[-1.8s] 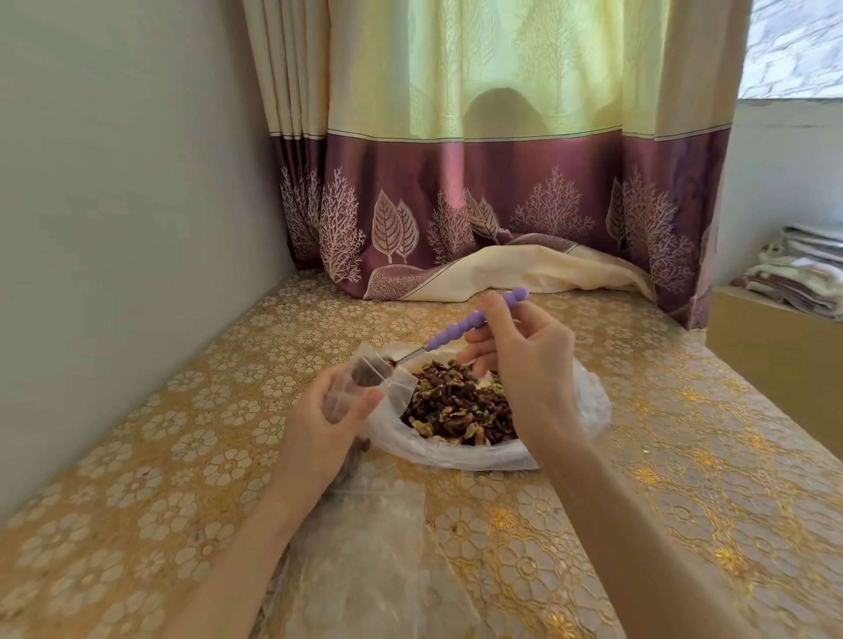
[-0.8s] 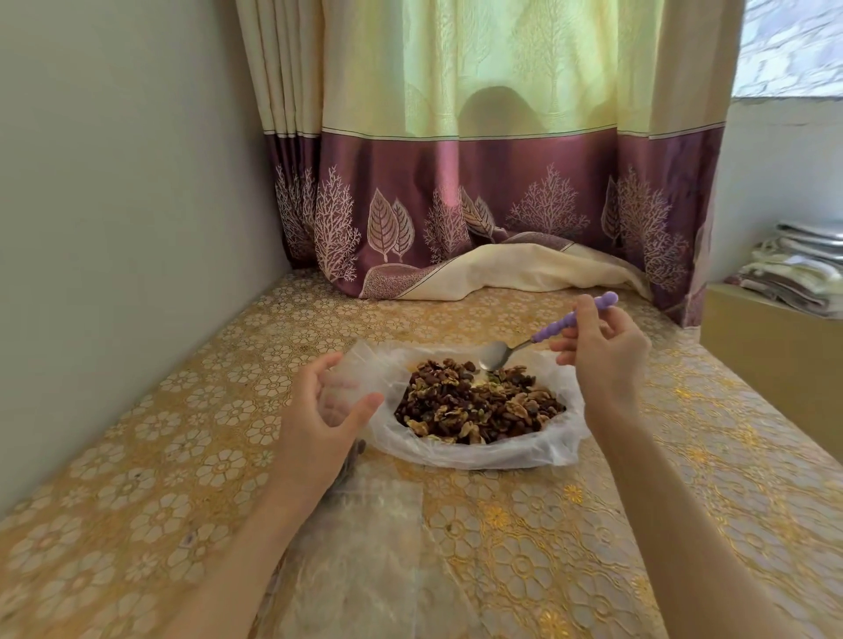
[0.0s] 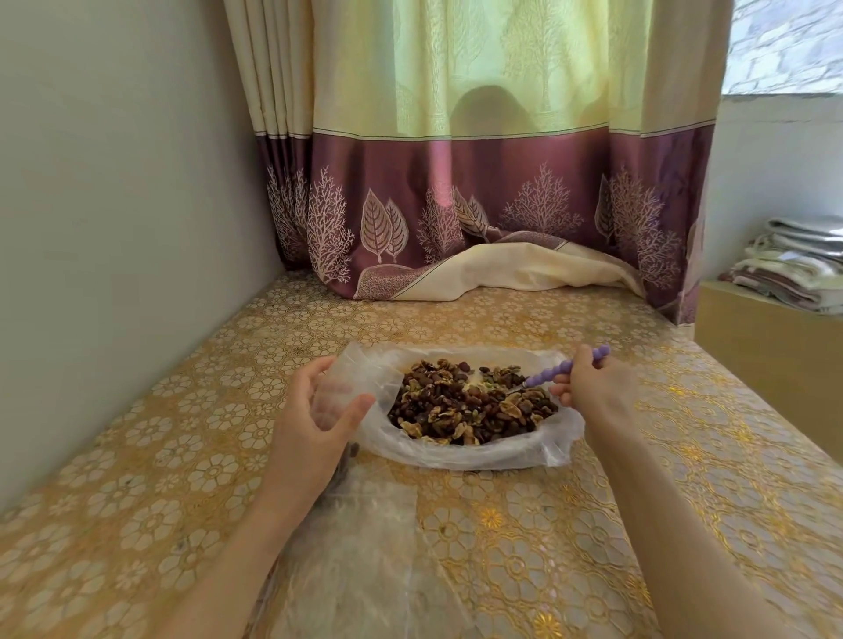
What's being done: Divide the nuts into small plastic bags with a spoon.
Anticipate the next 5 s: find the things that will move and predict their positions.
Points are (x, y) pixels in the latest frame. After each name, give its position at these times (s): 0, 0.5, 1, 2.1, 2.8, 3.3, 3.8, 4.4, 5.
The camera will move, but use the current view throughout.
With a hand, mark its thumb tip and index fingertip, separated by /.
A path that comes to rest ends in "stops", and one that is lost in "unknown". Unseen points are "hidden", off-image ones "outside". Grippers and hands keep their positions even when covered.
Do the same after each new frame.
metal spoon with purple handle: (545, 375) (540, 353) (460, 338) (556, 327) (552, 366) (556, 365) (529, 333) (392, 335) (528, 333)
right hand: (583, 348)/(560, 373) (591, 320)/(559, 346) (514, 295)/(487, 325) (588, 294)/(572, 318) (585, 322)/(570, 349) (599, 339)/(576, 362) (585, 297)/(556, 324) (420, 269)/(409, 312) (577, 301)/(553, 325)

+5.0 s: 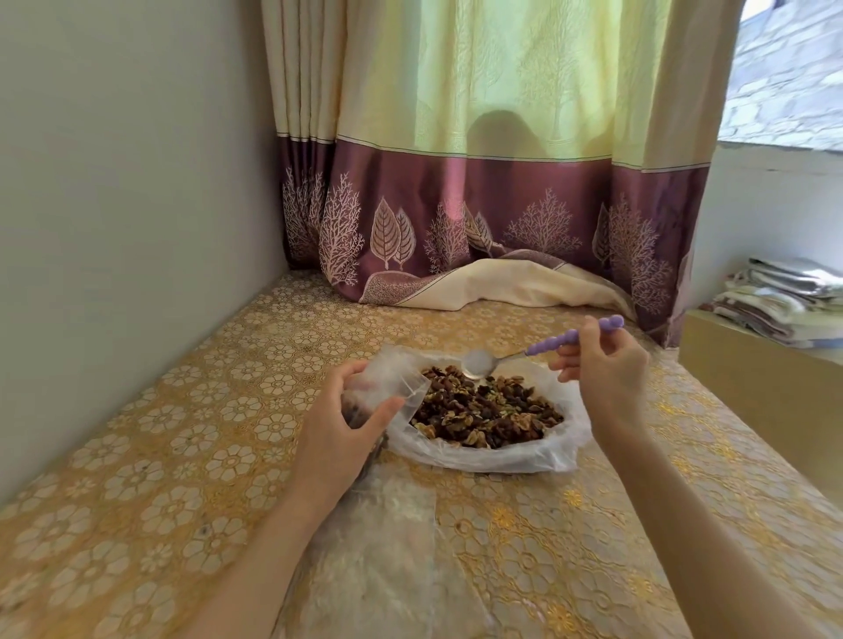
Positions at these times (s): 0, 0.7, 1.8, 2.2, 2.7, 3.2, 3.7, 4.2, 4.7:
metal spoon with purple handle: (543, 345) (556, 397) (437, 354) (532, 340) (531, 374) (528, 362) (467, 334) (453, 335) (550, 353)
small clear zip bag of nuts: (369, 407) (374, 407) (372, 405) (374, 411) (373, 416) (350, 406) (356, 408) (360, 407) (363, 412)
left hand: (404, 400)/(373, 363) (410, 401)/(377, 365) (405, 399)/(373, 363) (407, 403)/(373, 361) (389, 397)/(364, 367) (370, 386)/(345, 360) (380, 395)/(353, 362) (397, 406)/(359, 362) (405, 434)/(360, 367)
right hand: (590, 318)/(568, 339) (593, 370)/(573, 395) (477, 316)/(463, 344) (578, 320)/(557, 337) (564, 348)/(537, 374) (576, 339)/(552, 361) (515, 297)/(492, 328) (498, 305)/(480, 322) (589, 321)/(566, 345)

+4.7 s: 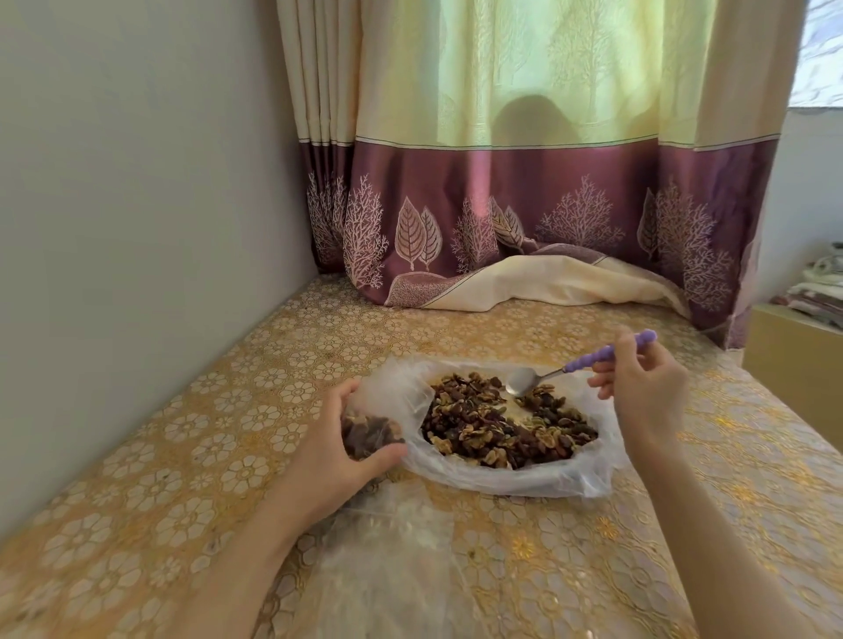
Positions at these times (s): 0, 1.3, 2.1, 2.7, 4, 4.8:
metal spoon with purple handle: (580, 362) (537, 354) (388, 320) (565, 362) (535, 352) (436, 318)
small clear zip bag of nuts: (370, 428) (354, 408) (346, 403) (350, 407) (350, 406) (345, 402)
left hand: (412, 453)/(370, 378) (379, 425)/(359, 389) (373, 427)/(351, 387) (377, 427)/(355, 390) (374, 428)/(355, 389) (370, 419)/(342, 381)
right hand: (625, 326)/(599, 353) (594, 317)/(562, 346) (407, 255)/(405, 292) (615, 323)/(590, 356) (592, 324)/(562, 350) (485, 293)/(449, 321)

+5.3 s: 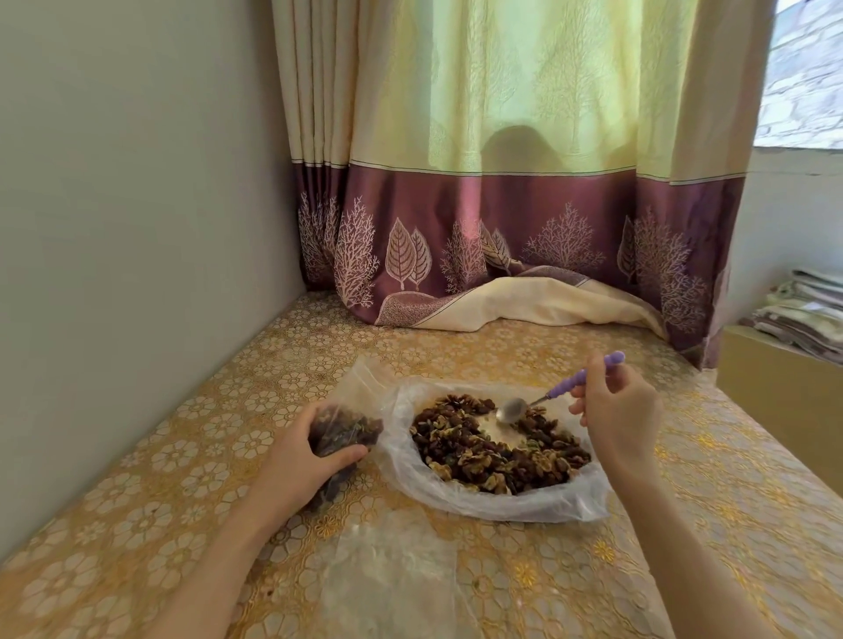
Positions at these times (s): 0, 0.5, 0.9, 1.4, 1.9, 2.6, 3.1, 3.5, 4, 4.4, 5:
metal spoon with purple handle: (560, 389) (519, 399) (537, 391) (468, 367) (437, 364) (552, 394) (512, 405) (537, 394) (489, 356) (394, 346) (469, 319)
small clear zip bag of nuts: (345, 430) (346, 430) (347, 433) (347, 433) (344, 427) (347, 430) (348, 430) (347, 429) (346, 429) (340, 420) (318, 417)
left hand: (373, 451)/(347, 406) (374, 454)/(350, 416) (375, 455)/(351, 410) (376, 452)/(353, 413) (371, 447)/(346, 408) (373, 453)/(348, 406) (374, 453)/(350, 409) (371, 451)/(351, 408) (373, 451)/(348, 408) (369, 444)/(339, 405) (357, 425)/(325, 388)
right hand: (597, 351)/(574, 380) (558, 376)/(532, 404) (584, 371)/(558, 390) (524, 339)/(493, 365) (477, 354)/(458, 355) (588, 354)/(566, 382) (550, 382)/(532, 401) (580, 378)/(557, 393) (542, 321)/(516, 349) (431, 295)/(414, 332) (525, 287)/(497, 314)

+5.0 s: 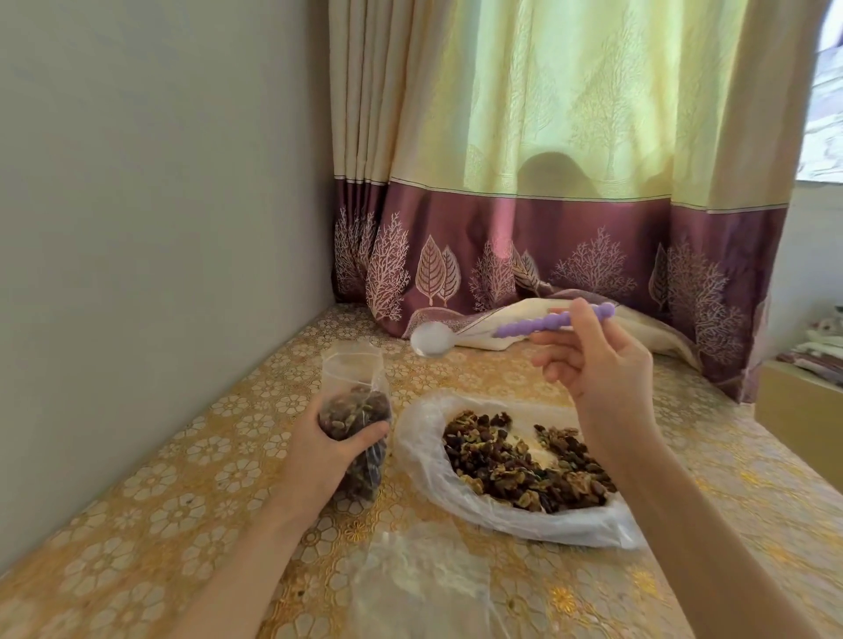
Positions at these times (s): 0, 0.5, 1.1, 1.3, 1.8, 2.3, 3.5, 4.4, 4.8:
metal spoon with purple handle: (514, 328) (606, 425) (572, 437) (584, 430) (569, 396) (488, 331) (627, 426) (608, 419) (534, 349)
small clear zip bag of nuts: (354, 419) (376, 427) (375, 429) (375, 431) (387, 428) stops
left hand: (393, 429)/(362, 391) (386, 454)/(370, 396) (407, 467)/(380, 399) (397, 475)/(380, 406) (416, 463)/(394, 407) stops
right hand: (572, 299)/(544, 324) (650, 398)/(621, 422) (617, 407)/(597, 432) (622, 409)/(601, 428) (624, 375)/(597, 394) (543, 292)/(518, 322) (664, 392)/(644, 420) (645, 406)/(627, 420) (585, 335)/(570, 345)

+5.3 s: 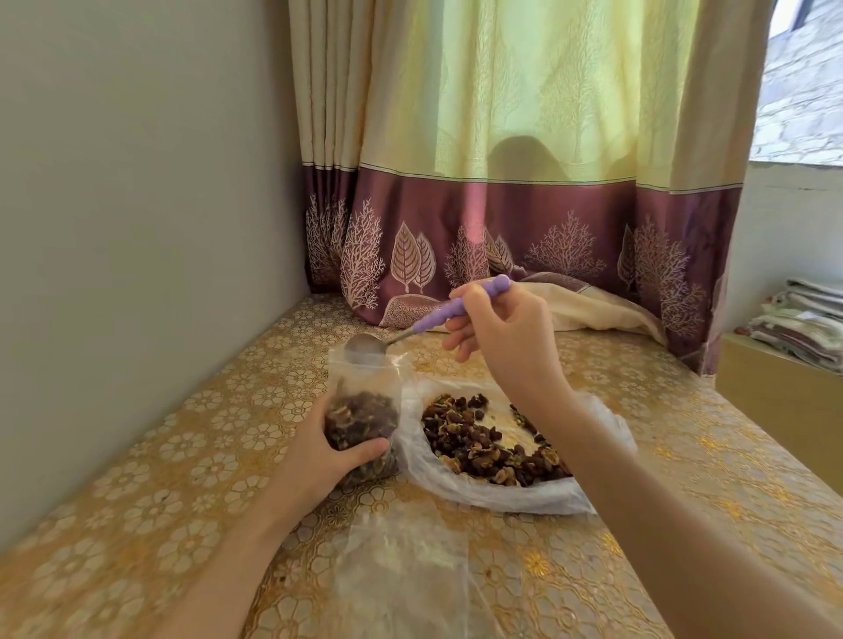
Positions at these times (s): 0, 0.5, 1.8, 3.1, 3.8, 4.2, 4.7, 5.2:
metal spoon with purple handle: (429, 320) (541, 371) (561, 408) (528, 357) (520, 402) (532, 396) (488, 330) (467, 329)
left hand: (392, 448)/(356, 378) (391, 444)/(358, 381) (394, 446)/(362, 384) (388, 434)/(353, 380) (383, 432)/(352, 384) (390, 438)/(363, 388) (394, 443)/(363, 387) (390, 436)/(367, 395)
right hand: (468, 290)/(451, 311) (594, 349)/(570, 369) (610, 388)/(577, 410) (579, 338)/(549, 358) (547, 379)/(528, 400) (574, 382)/(554, 395) (540, 306)/(515, 326) (503, 307)/(483, 324)

